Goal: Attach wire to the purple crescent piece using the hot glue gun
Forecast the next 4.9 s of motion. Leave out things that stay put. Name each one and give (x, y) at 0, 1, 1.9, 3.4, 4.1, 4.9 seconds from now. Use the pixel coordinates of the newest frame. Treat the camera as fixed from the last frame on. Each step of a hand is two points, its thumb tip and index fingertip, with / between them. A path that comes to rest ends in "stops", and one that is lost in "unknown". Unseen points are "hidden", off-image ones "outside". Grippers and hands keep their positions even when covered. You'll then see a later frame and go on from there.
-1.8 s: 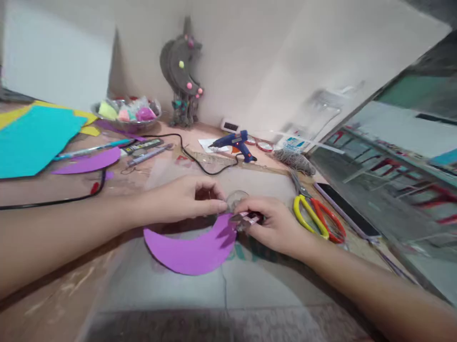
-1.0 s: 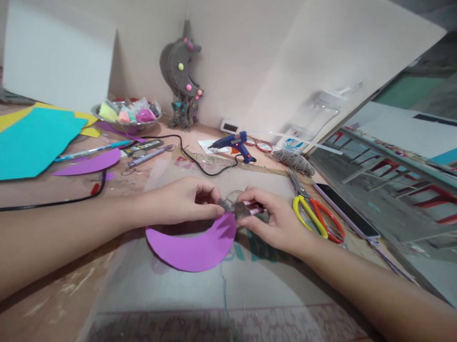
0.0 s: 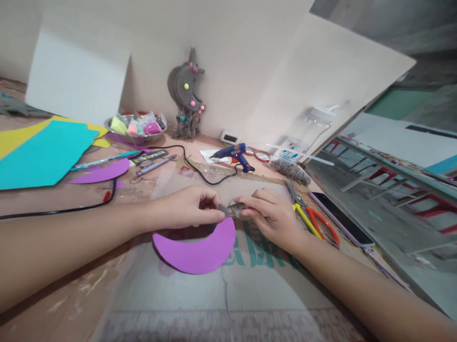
purple crescent cutout with twine-wrapped tip: (203, 256) (240, 204) (237, 188) (236, 202) (229, 199) (228, 207)
blue hot glue gun: (233, 153) (233, 153) (233, 153) (239, 149) (273, 195) (261, 206)
small pink-handled thread snips: (237, 209) (153, 182) stops
length of grey twine: (226, 209) (224, 189) (215, 231) stops
left hand: (224, 218)/(218, 218) (217, 195)/(231, 192) (218, 173)/(216, 182) (217, 182)/(209, 195) (213, 183)/(206, 193) (213, 187)/(206, 195)
right hand: (242, 210)/(235, 201) (212, 170)/(208, 185) (274, 157)/(253, 162) (234, 162)/(236, 164) (259, 202)/(257, 207) (245, 215)/(253, 217)

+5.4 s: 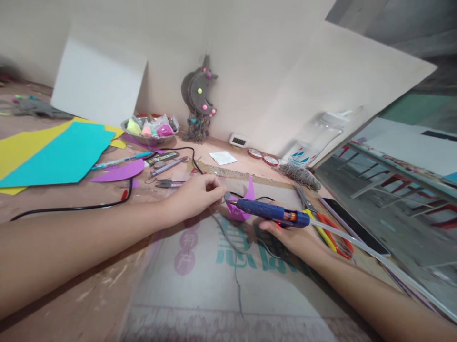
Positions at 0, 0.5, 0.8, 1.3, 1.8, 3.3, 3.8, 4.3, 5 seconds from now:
purple crescent cutout with twine-wrapped tip: (241, 211) (240, 211) (242, 212) (242, 211) (242, 211) (244, 201) (245, 192) (244, 185) (246, 196)
blue hot glue gun: (272, 212) (271, 212) (271, 211) (273, 211) (275, 210) (249, 144) (244, 151) stops
length of grey twine: (227, 237) (227, 238) (227, 238) (228, 238) (227, 238) (228, 237) (227, 234) (223, 223) (217, 239)
left hand: (225, 191)/(219, 199) (225, 192)/(219, 200) (225, 191)/(220, 200) (226, 191)/(220, 200) (224, 191)/(220, 199) (229, 185)/(218, 194) (226, 176)/(218, 187) (225, 172)/(216, 183) (229, 187)/(221, 196)
right hand: (256, 221)/(264, 221) (256, 221)/(260, 222) (256, 220)/(264, 220) (256, 220)/(267, 222) (258, 217)/(263, 219) (246, 151)/(249, 155) (266, 155)/(267, 157) (229, 221)/(229, 220) (256, 196)/(247, 203)

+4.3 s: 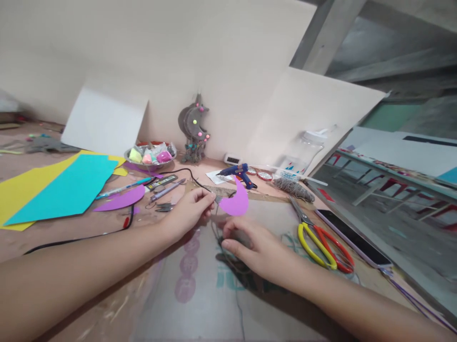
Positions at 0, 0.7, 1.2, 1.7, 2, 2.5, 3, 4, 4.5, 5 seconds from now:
purple crescent cutout with twine-wrapped tip: (238, 204) (240, 215) (247, 203) (252, 207) (244, 241) (244, 240) (245, 243) (251, 249) (255, 254) (256, 253)
length of grey twine: (220, 243) (215, 261) (217, 262) (227, 265) (234, 253) (240, 244) (243, 241) (245, 225) (247, 218) (234, 224)
left hand: (219, 194)/(212, 204) (224, 207)/(218, 216) (222, 202)/(218, 210) (224, 222)/(223, 229) (225, 225)/(223, 231) (226, 221)/(223, 228) (225, 226)/(224, 231) (227, 229)/(224, 236) (228, 229)/(224, 234) (223, 217)/(222, 222)
right hand: (226, 241)/(226, 240) (247, 216)/(239, 222) (231, 232)/(231, 237) (232, 232)/(232, 232) (240, 221)/(238, 221) (242, 224)/(243, 227) (242, 223)/(242, 226) (257, 204)/(255, 207) (261, 198)/(254, 197) (255, 207)/(237, 202)

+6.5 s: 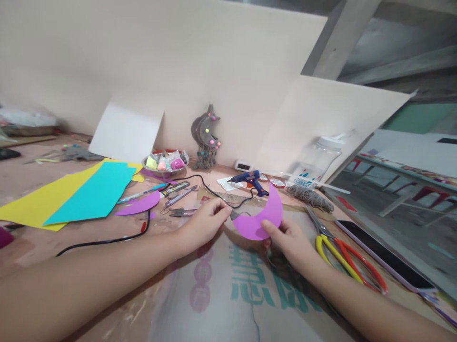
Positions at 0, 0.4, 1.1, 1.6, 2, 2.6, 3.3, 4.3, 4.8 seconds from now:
purple crescent cutout with twine-wrapped tip: (265, 221) (270, 222) (272, 220) (271, 220) (271, 220) (270, 219) (270, 218) (270, 212) (268, 214)
left hand: (232, 208)/(227, 218) (238, 214)/(235, 221) (238, 217)/(237, 222) (237, 217)/(236, 226) (238, 219)/(236, 226) (238, 217)/(235, 225) (238, 216)/(235, 223) (238, 217)/(237, 222) (240, 221)/(238, 227)
right hand: (262, 219)/(262, 233) (261, 220)/(261, 236) (255, 223)/(263, 239) (254, 226)/(260, 240) (254, 226)/(257, 240) (258, 220)/(256, 233) (259, 219)/(260, 234) (259, 217)/(261, 228) (255, 221)/(261, 237)

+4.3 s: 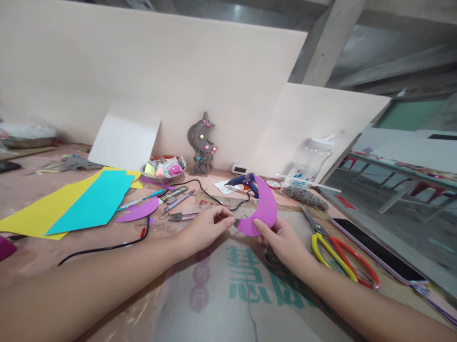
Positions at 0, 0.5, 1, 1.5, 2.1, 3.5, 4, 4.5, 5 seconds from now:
purple crescent cutout with twine-wrapped tip: (264, 213) (263, 215) (262, 220) (271, 239) (269, 230) (230, 258) (232, 261) (232, 257) (231, 256)
length of grey twine: (242, 219) (241, 220) (240, 220) (244, 231) (244, 225) (240, 234) stops
left hand: (235, 219)/(234, 224) (236, 223)/(235, 228) (235, 218)/(229, 228) (237, 229)/(235, 237) (236, 224)/(237, 231) (235, 213)/(232, 218) (236, 216)/(231, 223) (234, 212)/(228, 220) (233, 211)/(227, 220)
right hand: (254, 218)/(257, 229) (251, 222)/(258, 237) (253, 234)/(245, 211) unknown

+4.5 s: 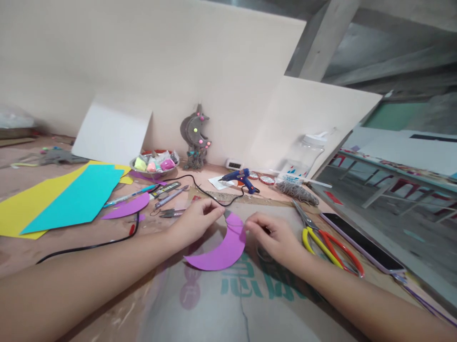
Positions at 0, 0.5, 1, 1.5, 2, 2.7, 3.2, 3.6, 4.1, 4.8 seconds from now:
blue hot glue gun: (238, 176) (238, 176) (237, 175) (247, 169) (272, 214) (263, 227) (261, 229) (261, 230) (262, 228) (263, 225)
right hand: (246, 222)/(246, 235) (266, 203)/(261, 202) (241, 183)/(243, 183) (244, 181)/(244, 182) (266, 222)/(258, 227) (257, 236)/(257, 237) (254, 237)/(261, 240) (254, 239)/(262, 242) (254, 234)/(264, 239) (257, 231)/(264, 239)

